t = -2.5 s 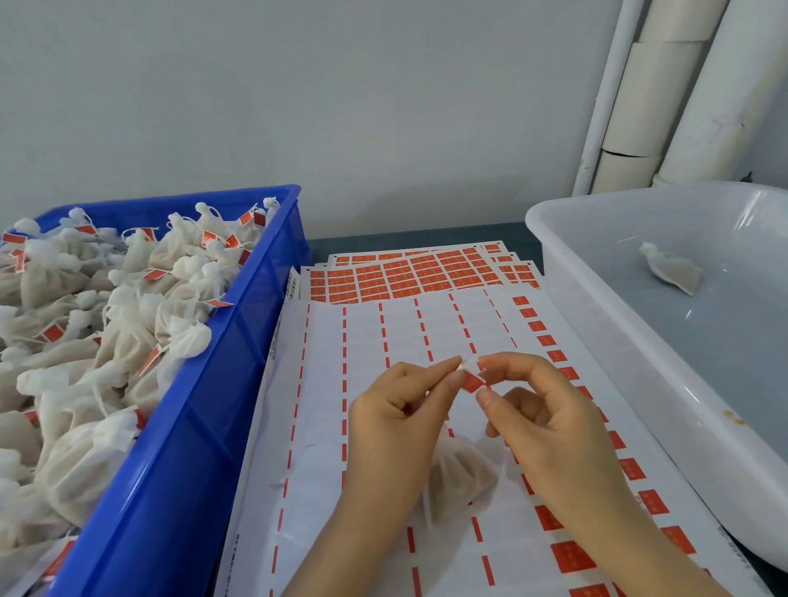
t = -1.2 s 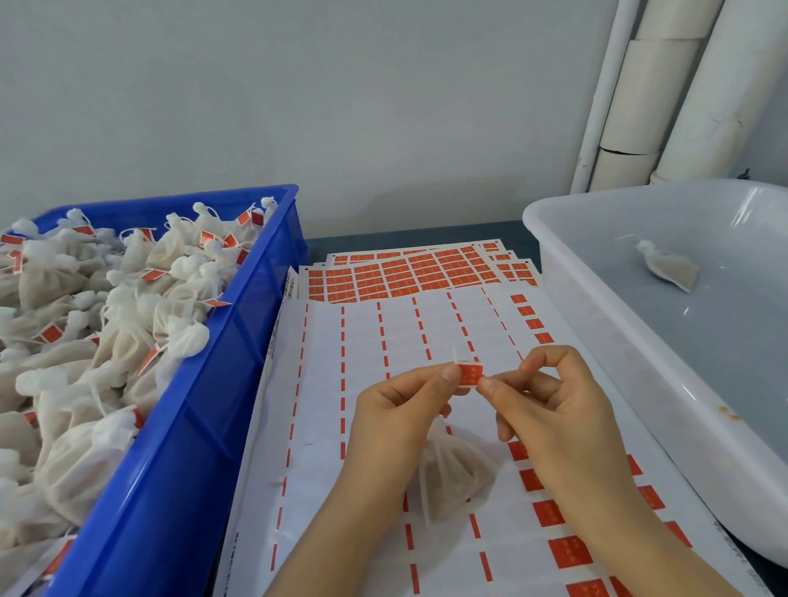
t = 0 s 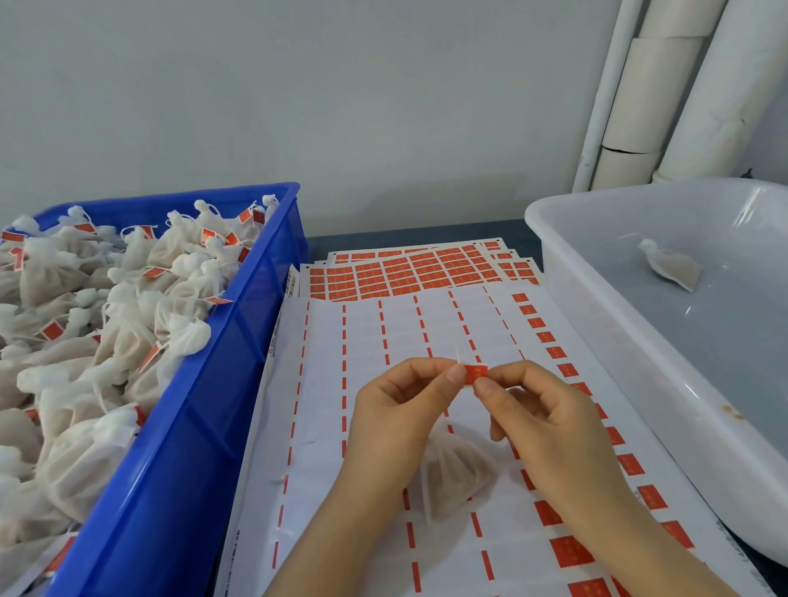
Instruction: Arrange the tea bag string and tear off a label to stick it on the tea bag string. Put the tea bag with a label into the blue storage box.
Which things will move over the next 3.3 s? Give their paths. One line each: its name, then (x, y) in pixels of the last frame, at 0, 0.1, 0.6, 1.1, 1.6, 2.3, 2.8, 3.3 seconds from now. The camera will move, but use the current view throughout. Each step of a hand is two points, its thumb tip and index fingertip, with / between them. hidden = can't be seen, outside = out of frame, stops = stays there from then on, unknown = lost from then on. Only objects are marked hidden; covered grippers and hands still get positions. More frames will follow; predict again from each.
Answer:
white drawstring tea bag: (454, 470) (454, 471) (456, 472) (455, 472) (444, 469) (466, 393) (237, 268) hidden
small red label: (475, 374) (475, 375) (472, 393) (449, 393) (402, 352) hidden hidden hidden
left hand: (461, 362)/(470, 363) (461, 362)/(468, 360) (466, 377)/(473, 380) (432, 384)/(438, 386) (380, 340)/(389, 336) (483, 387)/(473, 372) (224, 253)/(214, 246) (262, 316)/(191, 279)
right hand: (478, 390)/(473, 380) (479, 391)/(474, 381) (479, 391)/(471, 381) (460, 417)/(455, 403) (426, 434)/(437, 424) (482, 381)/(477, 361) (484, 370)/(479, 368) (483, 373)/(476, 374)

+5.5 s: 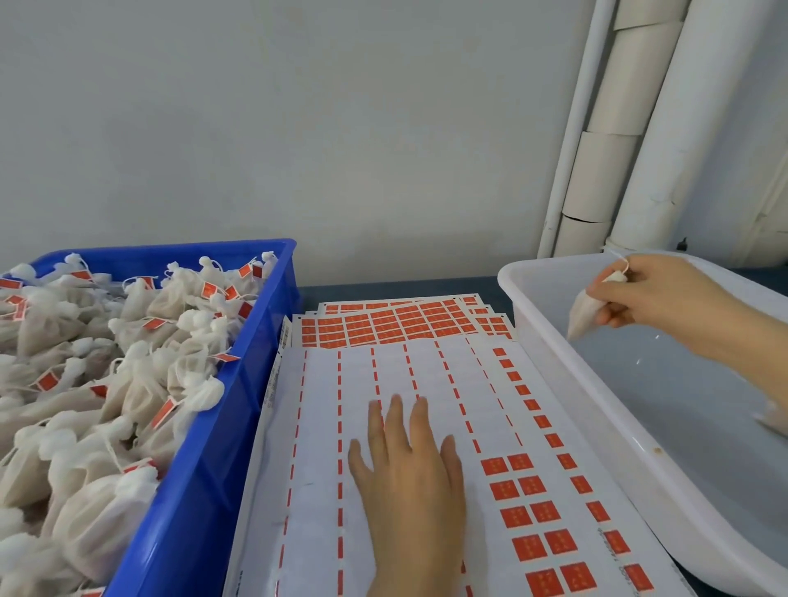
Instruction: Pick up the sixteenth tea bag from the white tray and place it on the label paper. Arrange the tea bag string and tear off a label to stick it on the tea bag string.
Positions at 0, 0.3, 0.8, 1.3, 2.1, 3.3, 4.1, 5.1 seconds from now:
white drawstring tea bag: hidden (473, 397) (419, 421) (420, 452) (432, 445) (430, 536) (391, 491) (404, 508)
white sheet of red labels: (412, 474) (412, 474) (412, 474) (412, 474) (412, 474) (412, 474) (378, 469) (380, 462)

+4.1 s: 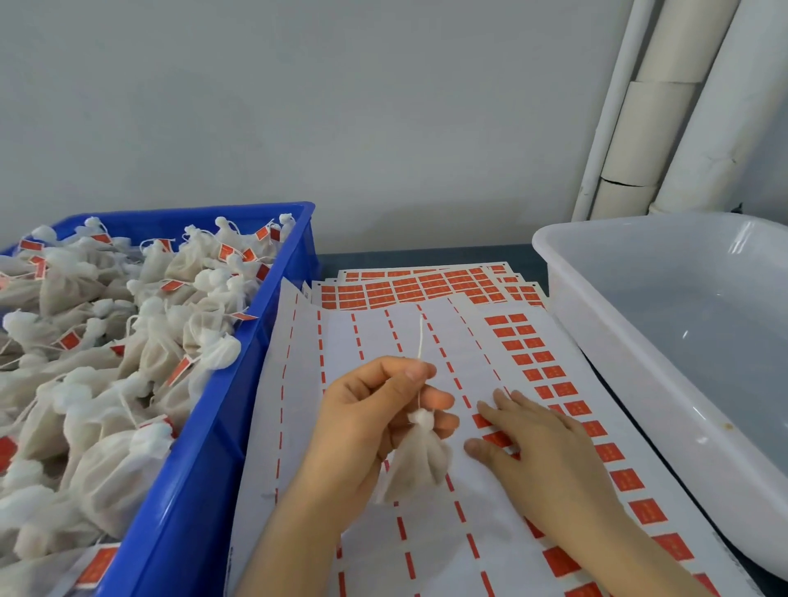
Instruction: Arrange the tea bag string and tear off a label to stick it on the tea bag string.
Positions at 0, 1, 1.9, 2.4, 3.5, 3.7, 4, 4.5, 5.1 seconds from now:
white drawstring tea bag: (416, 459) (434, 474) (439, 479) (440, 482) (447, 495) (447, 493) (447, 497) (445, 497) (446, 504)
small red label: hidden hidden (491, 421) (490, 421) (551, 345) (530, 358) (512, 399) (491, 413) (493, 412)
left hand: (423, 374)/(443, 379) (445, 386)/(466, 394) (453, 393)/(471, 403) (454, 392)/(470, 395) (482, 408)/(499, 410) (475, 402)/(494, 400) (474, 401)/(493, 406) (474, 401)/(492, 409) (471, 408)/(499, 417)
right hand: (458, 428)/(471, 379) (472, 416)/(471, 394) (491, 404)/(490, 397) (477, 412)/(483, 399) (572, 365)/(562, 364) (525, 390)/(540, 360) (516, 399)/(511, 386) (493, 415)/(494, 372) (487, 418)/(493, 372)

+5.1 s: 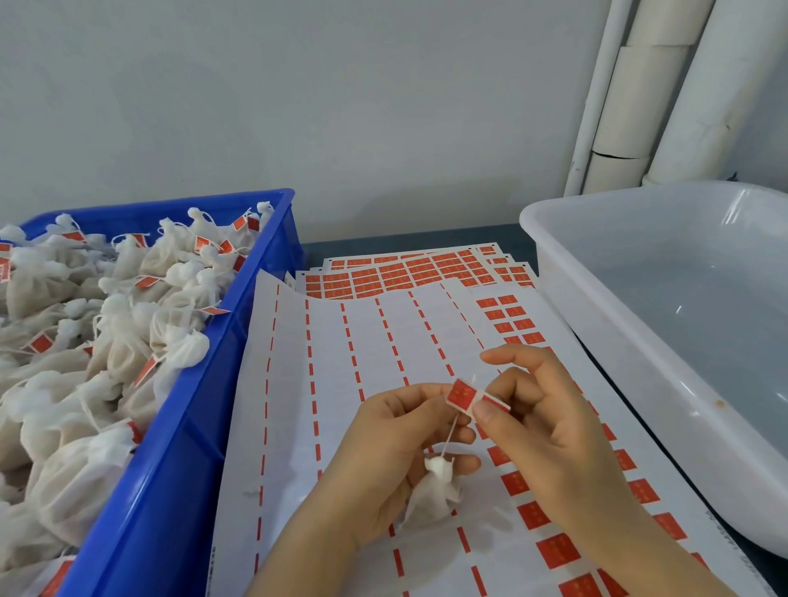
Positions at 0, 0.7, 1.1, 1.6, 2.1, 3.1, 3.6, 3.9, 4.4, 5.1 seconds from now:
white drawstring tea bag: (431, 496) (434, 499) (435, 499) (437, 499) (446, 496) (434, 474) (437, 476) stops
small red label: (475, 400) (474, 410) (474, 411) (474, 409) (481, 403) (473, 383) (482, 381) (474, 377) stops
left hand: (455, 396)/(483, 405) (459, 403)/(484, 410) (460, 403)/(489, 410) (467, 401)/(497, 413) (478, 425)/(500, 405) (461, 381)/(461, 375) (476, 397)/(484, 367) (471, 390)/(482, 371) (462, 381)/(478, 375) (458, 376)/(478, 376)
right hand: (469, 406)/(475, 358) (466, 411)/(470, 357) (465, 403)/(471, 356) (473, 406)/(464, 371) (481, 392)/(480, 388) (490, 393)/(479, 382) (477, 399)/(474, 363) (487, 392)/(481, 368) (493, 385)/(516, 346) (494, 390)/(516, 363)

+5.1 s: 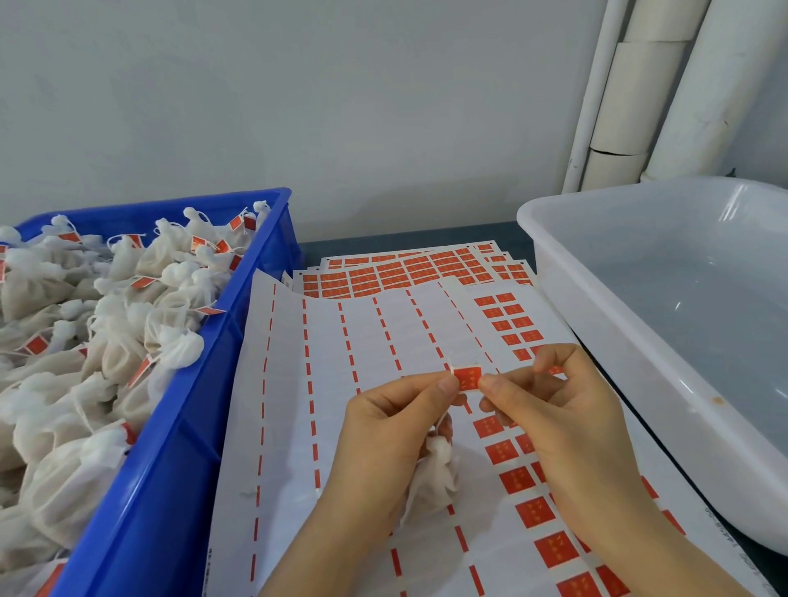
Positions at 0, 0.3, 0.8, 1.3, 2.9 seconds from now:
white drawstring tea bag: (432, 480) (430, 478) (435, 481) (437, 486) (454, 427)
small red label: (467, 378) (458, 378) (469, 383) (460, 391) (509, 352)
left hand: (454, 375)/(475, 374) (440, 370)/(466, 377) (459, 378)/(479, 382) (450, 373)/(463, 381) (500, 423)/(491, 411)
right hand: (490, 388)/(513, 361) (483, 374)/(494, 364) (477, 389)/(471, 379) (474, 392)/(465, 382) (505, 362)/(489, 388)

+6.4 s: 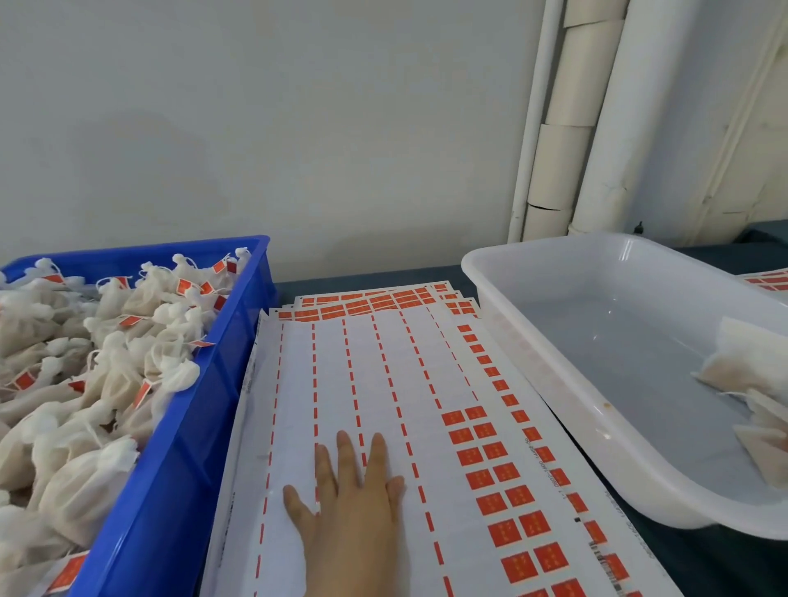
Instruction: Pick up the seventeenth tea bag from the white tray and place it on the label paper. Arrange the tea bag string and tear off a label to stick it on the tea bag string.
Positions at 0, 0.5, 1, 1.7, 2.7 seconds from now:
white drawstring tea bag: (766, 452) (730, 446) (638, 349) (415, 397) (382, 399)

